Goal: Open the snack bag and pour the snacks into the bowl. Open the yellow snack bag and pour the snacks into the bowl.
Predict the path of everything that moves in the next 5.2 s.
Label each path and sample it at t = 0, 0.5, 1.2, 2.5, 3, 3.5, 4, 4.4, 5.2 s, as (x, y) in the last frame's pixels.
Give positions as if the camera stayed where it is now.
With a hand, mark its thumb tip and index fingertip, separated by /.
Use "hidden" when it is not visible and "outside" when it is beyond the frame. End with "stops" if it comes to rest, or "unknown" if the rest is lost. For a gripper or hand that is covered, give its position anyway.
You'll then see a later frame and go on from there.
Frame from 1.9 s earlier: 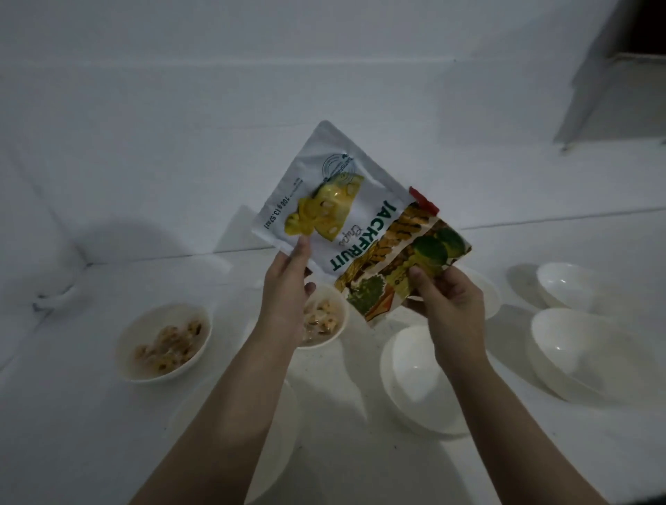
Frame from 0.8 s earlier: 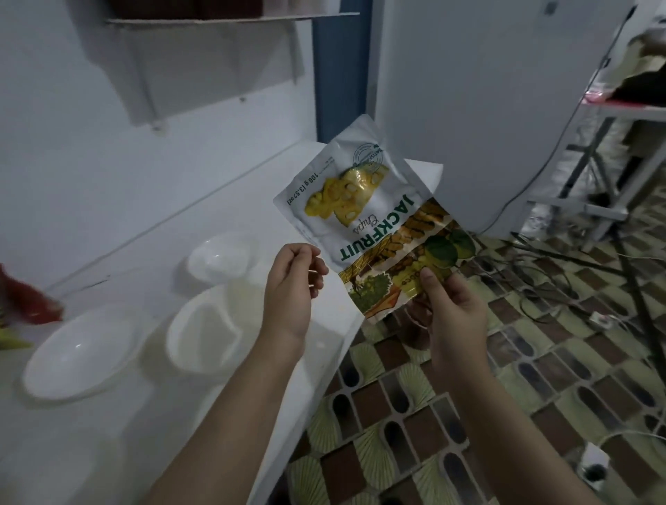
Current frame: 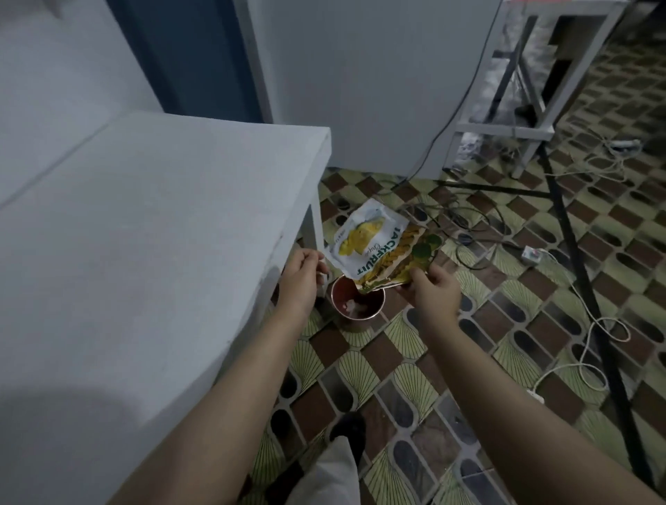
white jackfruit chips bag: (381, 248) (381, 269) (368, 268) hidden hidden hidden hidden hidden hidden
left hand: (312, 253)/(325, 260) (343, 258)/(349, 260) (356, 240)/(362, 245) unknown
right hand: (414, 275)/(407, 275) (399, 277)/(390, 274) (382, 245)/(374, 251) unknown

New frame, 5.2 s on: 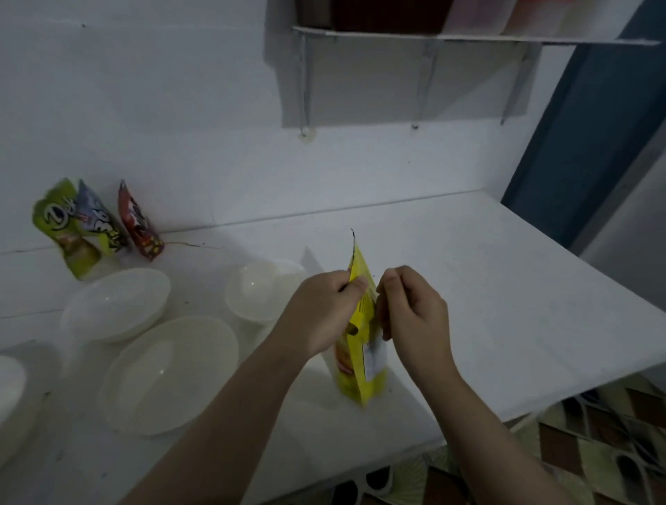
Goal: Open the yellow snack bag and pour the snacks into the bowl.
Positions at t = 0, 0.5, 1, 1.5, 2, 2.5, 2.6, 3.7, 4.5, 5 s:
yellow Nabati snack bag: (360, 325) (374, 338) (376, 342) (377, 339) (375, 338) (371, 338) (367, 337) (412, 239) (350, 192) (195, 196)
left hand: (362, 271)/(347, 300) (378, 285)/(374, 314) (377, 296)/(374, 314) (382, 284)/(376, 310) (378, 293)/(374, 311) (365, 300)/(357, 316) (366, 297)/(359, 311) (344, 225)/(374, 247) (295, 214)/(310, 219) (149, 197)/(180, 204)
right hand: (392, 272)/(389, 301) (390, 291)/(400, 326) (385, 294)/(394, 326) (386, 294)/(385, 320) (382, 303)/(382, 321) (388, 304)/(412, 316) (383, 295)/(409, 310) (462, 229)/(453, 254) (376, 230)/(387, 264) (223, 142)/(262, 180)

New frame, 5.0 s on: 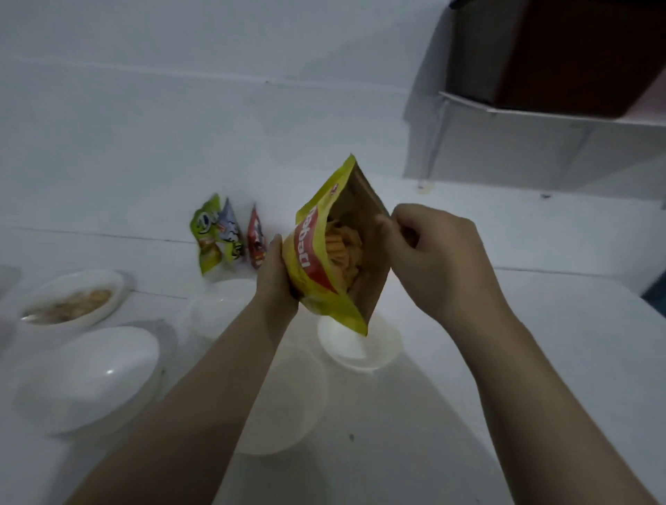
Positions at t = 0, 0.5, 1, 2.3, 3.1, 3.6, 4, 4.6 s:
yellow Nabati snack bag: (333, 245) (201, 235) (169, 243) (158, 244) (157, 245) (148, 240) (161, 237) (256, 253)
left hand: (284, 229)/(303, 237) (150, 221)/(176, 233) (115, 223)/(136, 237) (111, 207)/(97, 234) (110, 206)/(97, 233) (94, 209)/(90, 235) (107, 209)/(114, 232) (202, 220)/(216, 228)
right hand: (382, 211)/(409, 251) (235, 204)/(223, 203) (213, 206)/(211, 202) (226, 236)/(227, 245) (225, 238)/(226, 248) (214, 221)/(215, 229) (225, 211)/(224, 217) (326, 228)/(321, 230)

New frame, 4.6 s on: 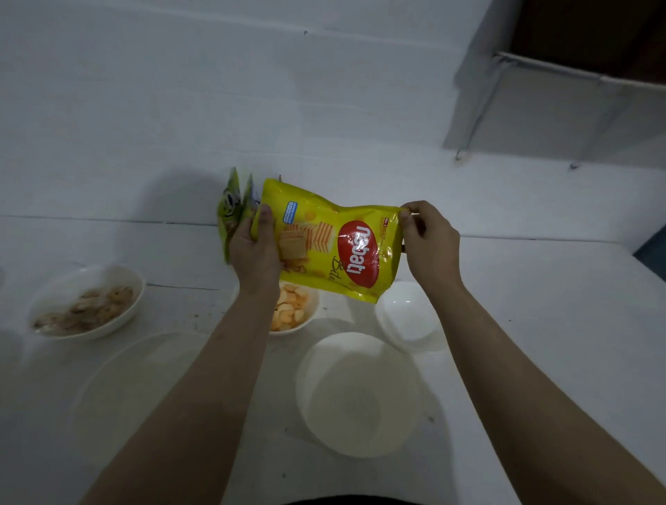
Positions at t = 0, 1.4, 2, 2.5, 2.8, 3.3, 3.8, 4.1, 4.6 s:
yellow Nabati snack bag: (328, 241) (401, 260) (409, 244) (426, 247) (430, 250) (450, 245) (451, 245) (467, 261) (468, 266)
left hand: (264, 205)/(275, 213) (372, 209)/(362, 242) (376, 204)/(383, 234) (406, 200)/(388, 236) (421, 232)/(377, 221) (437, 247)/(439, 235) (439, 247)/(432, 232) (450, 261)/(443, 243) (438, 222)/(435, 217)
right hand: (408, 211)/(399, 213) (463, 259)/(461, 265) (475, 242)/(472, 248) (464, 242)/(450, 239) (476, 247)/(462, 252) (502, 255)/(491, 237) (518, 255)/(498, 239) (525, 235)/(505, 219) (523, 234)/(508, 234)

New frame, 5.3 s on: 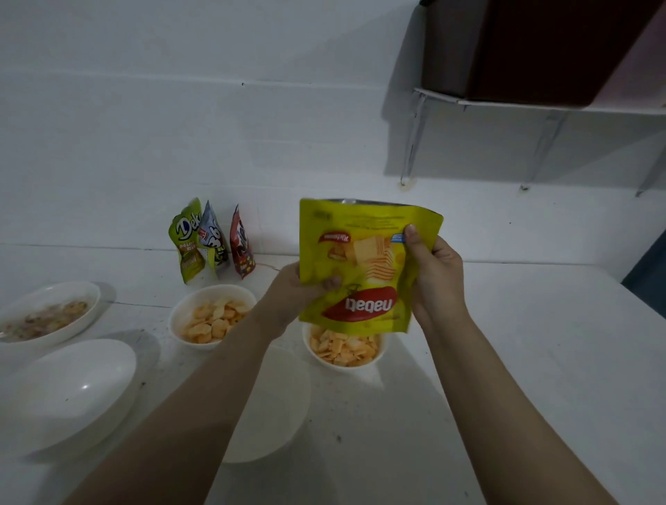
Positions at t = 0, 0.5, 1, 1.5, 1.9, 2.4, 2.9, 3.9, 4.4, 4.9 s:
yellow Nabati snack bag: (364, 267) (373, 267) (351, 282) (334, 251) (327, 244) (465, 308) outside outside outside outside
left hand: (338, 276)/(340, 263) (339, 279)/(341, 271) (313, 222)/(327, 225) (272, 225)/(287, 221) (265, 215)/(283, 215) (382, 296)/(383, 312) outside outside outside outside
right hand: (403, 230)/(393, 236) (414, 228)/(403, 234) (365, 280)/(367, 278) (382, 293)/(382, 286) (386, 295)/(380, 291) (529, 434)/(524, 423) outside outside outside outside

